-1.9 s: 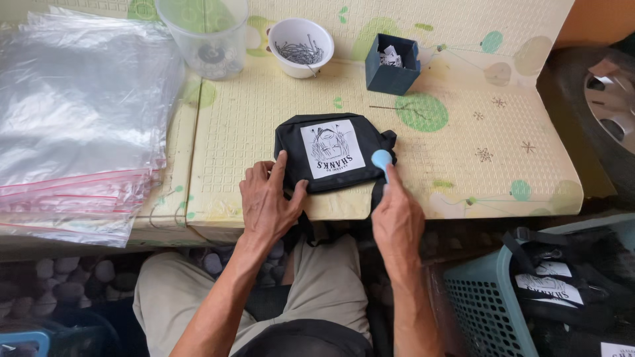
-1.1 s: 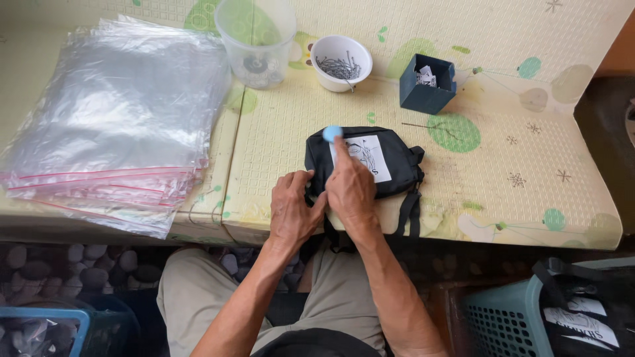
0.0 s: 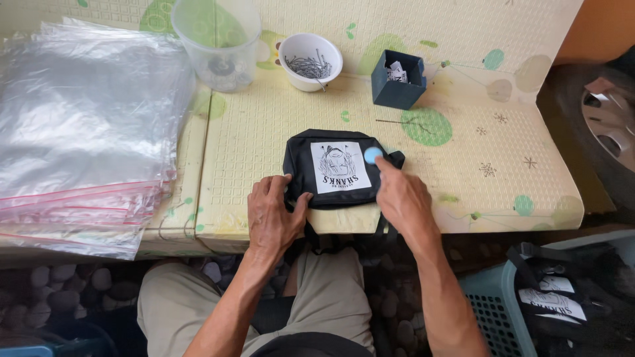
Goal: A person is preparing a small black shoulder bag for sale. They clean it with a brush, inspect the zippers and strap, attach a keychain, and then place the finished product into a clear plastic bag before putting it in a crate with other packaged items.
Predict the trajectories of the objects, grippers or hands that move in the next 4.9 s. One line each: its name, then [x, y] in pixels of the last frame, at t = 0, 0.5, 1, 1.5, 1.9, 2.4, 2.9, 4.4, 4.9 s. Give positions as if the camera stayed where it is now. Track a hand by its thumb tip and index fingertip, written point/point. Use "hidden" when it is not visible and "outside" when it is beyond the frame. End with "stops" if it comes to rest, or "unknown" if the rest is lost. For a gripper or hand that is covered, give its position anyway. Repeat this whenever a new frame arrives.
small light blue brush: [378, 162] [391, 155] [364, 212] [337, 210] [316, 190] [379, 158] [340, 204] [312, 137] [373, 157]
right hand: [382, 177]/[372, 162] [400, 169]/[389, 151] [370, 240]/[367, 212] [346, 237]/[345, 209] [325, 208]/[315, 185] [384, 181]/[381, 153] [354, 233]/[342, 201] [321, 151]/[312, 132] [372, 183]/[367, 155]

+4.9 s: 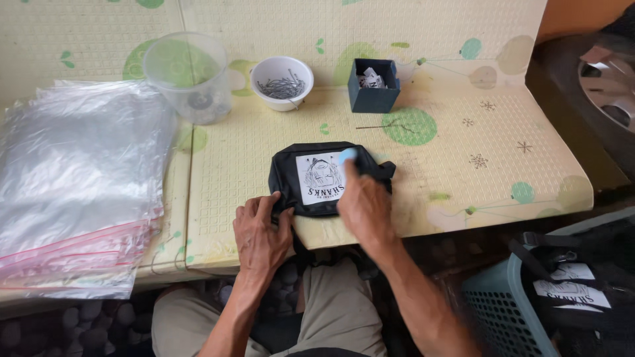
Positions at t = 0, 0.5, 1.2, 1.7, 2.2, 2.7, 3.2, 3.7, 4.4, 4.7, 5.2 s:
small light blue brush: [350, 166] [387, 150] [342, 230] [329, 233] [319, 251] [340, 137] [366, 124] [333, 138] [333, 145] [328, 145] [297, 160]
left hand: [290, 211]/[278, 196] [312, 211]/[296, 175] [344, 181]/[342, 171] [338, 189]/[342, 173] [340, 180]/[344, 171] [326, 185]/[295, 154] [306, 165]/[299, 152] [302, 164]/[280, 150] [306, 175]/[292, 149] [306, 189]/[295, 156] [296, 201]/[297, 175]
right hand: [352, 191]/[345, 164] [390, 169]/[390, 146] [353, 252]/[341, 229] [338, 255]/[330, 229] [328, 274]/[323, 247] [349, 159]/[344, 128] [374, 138]/[362, 120] [346, 154]/[332, 136] [342, 161]/[337, 142] [339, 160]/[330, 140] [317, 169]/[299, 158]

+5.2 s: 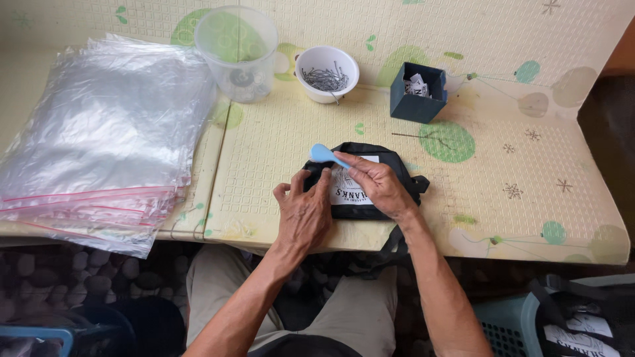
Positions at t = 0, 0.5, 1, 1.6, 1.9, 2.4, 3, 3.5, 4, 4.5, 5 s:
small black shoulder bag with white label: [357, 180] [360, 181] [356, 181] [354, 182] [353, 182] [353, 182] [349, 182] [355, 181] [341, 177] [336, 171] [335, 172]
small light blue brush: [331, 158] [323, 171] [427, 164] [405, 153] [435, 191] [407, 187] [381, 233] [461, 171] [444, 179] stops
left hand: [320, 198]/[327, 172] [323, 199]/[326, 180] [388, 168]/[387, 153] [383, 163]/[376, 150] [377, 163]/[378, 152] [378, 161]/[376, 152] [379, 154]/[379, 153] [356, 155]/[345, 133] [299, 161]/[292, 137] [324, 215]/[323, 197] [323, 202]/[320, 197]
right hand: [349, 170]/[334, 155] [339, 179]/[324, 163] [432, 179]/[432, 162] [413, 166]/[405, 147] [450, 208]/[433, 188] [419, 206]/[407, 187] [385, 260]/[386, 232] [461, 190]/[466, 185] [388, 182]/[393, 168] [397, 205]/[404, 195] [362, 257]/[362, 256]

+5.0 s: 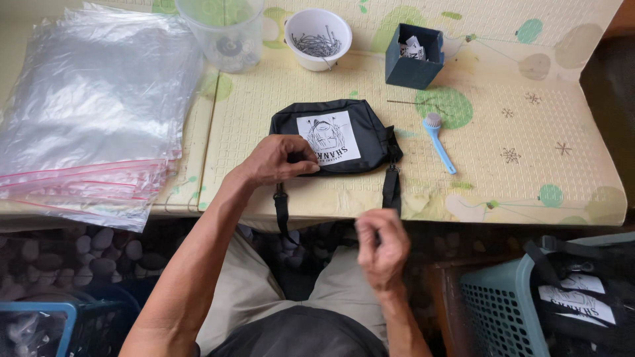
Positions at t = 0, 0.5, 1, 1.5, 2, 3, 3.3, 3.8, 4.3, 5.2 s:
small black shoulder bag with white label: [329, 138] [328, 138] [329, 137] [329, 137] [333, 139] [336, 149] [327, 135] [315, 130] [322, 135] [325, 133]
left hand: [318, 169]/[315, 164] [312, 148]/[311, 149] [330, 235]/[323, 238] [314, 234]/[316, 241] [291, 221]/[270, 243] [306, 190]/[294, 181] [307, 169]/[282, 173] [301, 152]/[276, 166] [307, 172]/[293, 164] [324, 148]/[323, 147]
right hand: [358, 221]/[358, 221] [312, 255]/[310, 265] [335, 246]/[340, 234] [320, 242]/[326, 223] [337, 248]/[342, 231] [462, 276]/[457, 262] [415, 253]/[416, 237] [400, 270]/[388, 264] [384, 237]/[389, 228] [303, 183]/[303, 181]

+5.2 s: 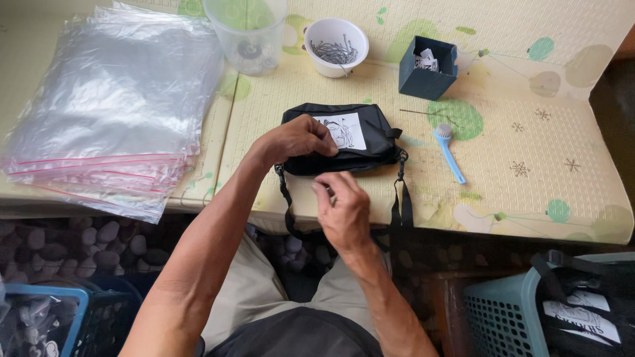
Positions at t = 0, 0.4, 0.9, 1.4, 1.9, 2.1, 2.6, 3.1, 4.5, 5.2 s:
left hand: [337, 151]/[336, 150] [337, 125]/[338, 144] [305, 86]/[336, 133] [304, 87]/[334, 133] [306, 89]/[332, 133] [305, 90]/[333, 133] [301, 86]/[331, 130] [304, 89]/[330, 130] [356, 146]/[354, 149] [353, 141]/[351, 148]
right hand: [315, 183]/[315, 182] [284, 176]/[296, 170] [277, 164]/[288, 162] [287, 162]/[288, 169] [289, 164]/[285, 164] [290, 167]/[286, 165] [288, 163]/[289, 160] [310, 173]/[310, 171] [369, 143]/[378, 147] [346, 173]/[351, 163]

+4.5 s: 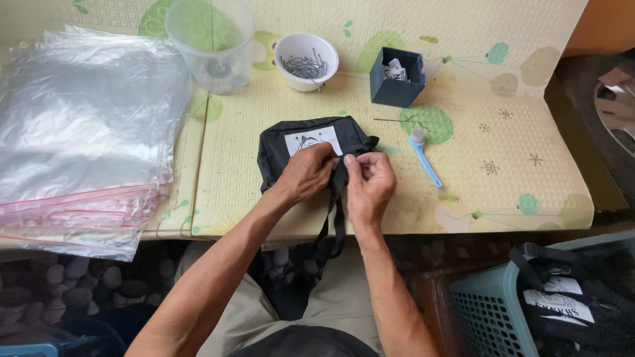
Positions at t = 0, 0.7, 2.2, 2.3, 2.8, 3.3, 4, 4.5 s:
left hand: [336, 160]/[334, 163] [333, 157]/[332, 163] [346, 170]/[345, 171] [347, 172]/[345, 172] [341, 162]/[339, 167] [346, 168]/[345, 171] [341, 163]/[341, 165] [347, 169]/[342, 167]
right hand: [349, 156]/[358, 160] [329, 188]/[332, 177] [366, 163]/[386, 156] [368, 159]/[387, 141] [355, 190]/[379, 182] [356, 162]/[379, 150] [351, 175]/[354, 171] [362, 158]/[388, 141]

